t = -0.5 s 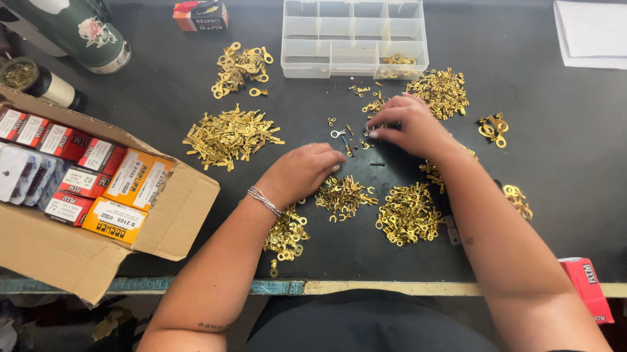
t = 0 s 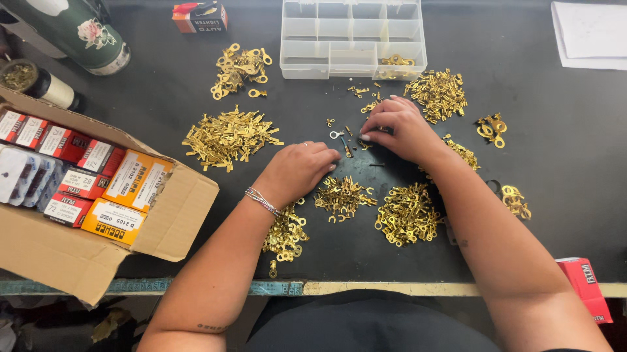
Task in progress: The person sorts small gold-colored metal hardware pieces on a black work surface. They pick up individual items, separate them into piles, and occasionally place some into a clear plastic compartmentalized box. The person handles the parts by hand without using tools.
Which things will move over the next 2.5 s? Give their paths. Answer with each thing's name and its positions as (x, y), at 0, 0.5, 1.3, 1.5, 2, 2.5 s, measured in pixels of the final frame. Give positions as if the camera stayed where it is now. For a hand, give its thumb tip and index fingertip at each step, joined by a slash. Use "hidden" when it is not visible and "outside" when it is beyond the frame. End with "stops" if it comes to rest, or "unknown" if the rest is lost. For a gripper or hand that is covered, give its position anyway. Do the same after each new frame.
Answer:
small bunch of mixed gold terminals: (370, 108) (378, 113) (363, 118) (355, 121) (360, 126) (358, 131)
left hand: (333, 166)/(334, 158) (333, 167)/(333, 160) (332, 167)/(330, 161) (331, 167)/(330, 160) (324, 160)/(327, 142) (329, 166)/(326, 134)
right hand: (361, 137)/(364, 130) (391, 115)/(389, 108) (367, 130)/(372, 100) (362, 128)/(357, 105) (375, 131)/(373, 102) (369, 122)/(369, 91)

